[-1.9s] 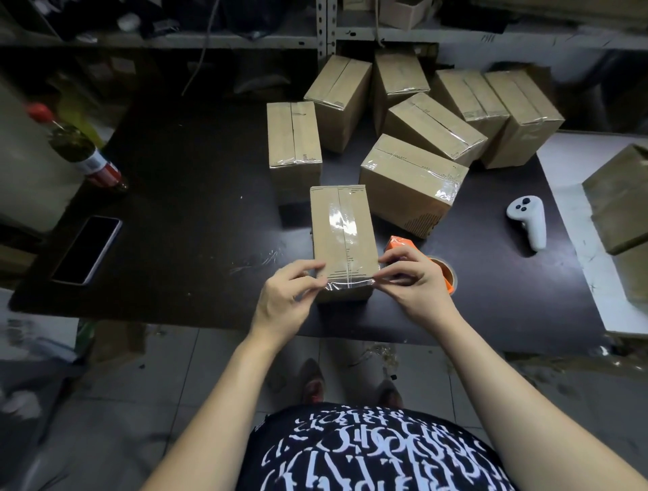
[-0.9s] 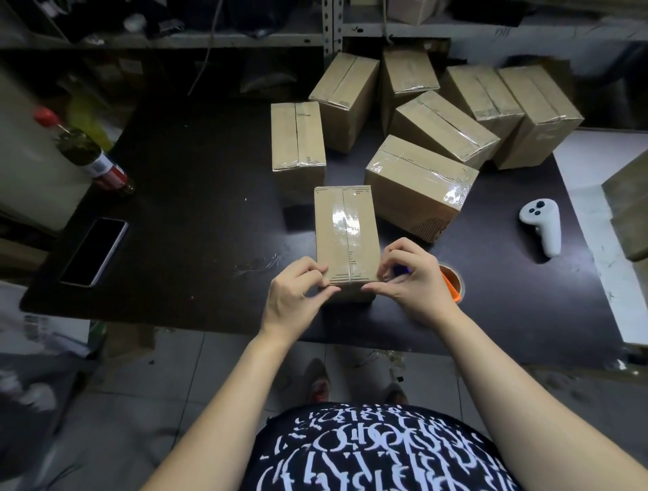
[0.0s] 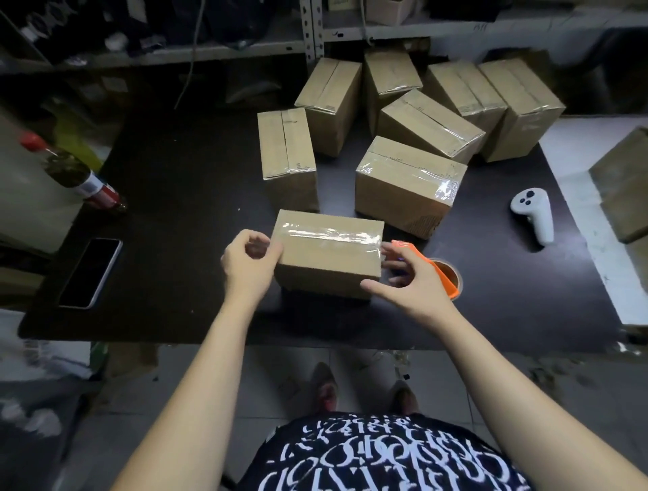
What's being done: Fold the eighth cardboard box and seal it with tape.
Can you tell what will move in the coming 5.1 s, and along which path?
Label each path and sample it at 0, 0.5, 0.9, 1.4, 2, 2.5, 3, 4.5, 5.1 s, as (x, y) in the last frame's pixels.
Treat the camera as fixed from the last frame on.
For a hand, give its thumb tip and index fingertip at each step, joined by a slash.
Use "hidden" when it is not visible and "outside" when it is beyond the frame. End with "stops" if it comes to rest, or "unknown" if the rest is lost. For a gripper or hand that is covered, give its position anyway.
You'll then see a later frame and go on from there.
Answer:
taped brown cardboard box: (328, 251) (324, 256) (347, 245) (356, 252) (356, 252) (356, 252) (356, 252) (356, 252) (346, 246)
orange and blue tape dispenser: (433, 270) (433, 270) (430, 269) (496, 234) (505, 219) (447, 252) (467, 254) (434, 275) (434, 275)
left hand: (279, 243)/(271, 244) (292, 277)/(278, 249) (344, 269)/(310, 261) (362, 214)/(363, 207) (395, 189)/(400, 191) (379, 167)/(383, 166) (412, 177)/(410, 181) (311, 266)/(313, 275) (307, 269)/(310, 276)
right hand: (366, 282)/(380, 246) (380, 252)/(389, 248) (406, 283)/(428, 274) (419, 259)/(438, 257) (406, 255)/(431, 245) (415, 267)/(438, 282) (446, 255)/(461, 283) (388, 272)/(382, 280) (378, 270)/(377, 278)

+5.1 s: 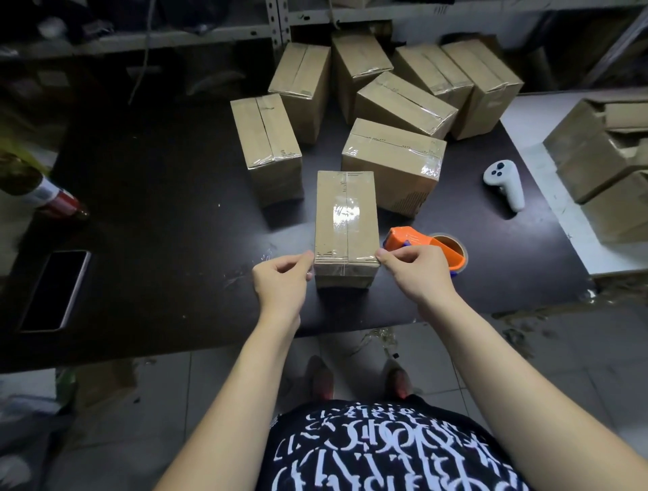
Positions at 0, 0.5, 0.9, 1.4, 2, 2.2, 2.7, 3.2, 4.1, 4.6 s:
taped brown cardboard box: (346, 227) (332, 224) (349, 224) (347, 224) (348, 224) (346, 225) (346, 223) (346, 220) stops
left hand: (309, 254)/(314, 261) (296, 251)/(296, 262) (299, 253)/(298, 247) (310, 261)/(313, 249) (316, 270)/(318, 252) (309, 270)/(309, 250) (317, 268)/(324, 258) (321, 262)/(322, 258) (323, 262)/(317, 260) (326, 261)/(320, 249)
right hand: (381, 247)/(379, 256) (386, 258)/(382, 261) (404, 251)/(398, 244) (395, 254)/(385, 247) (390, 261)/(385, 246) (388, 265)/(384, 247) (380, 266)/(377, 253) (381, 262)/(376, 256) (374, 258)/(380, 243) (376, 257)/(382, 233)

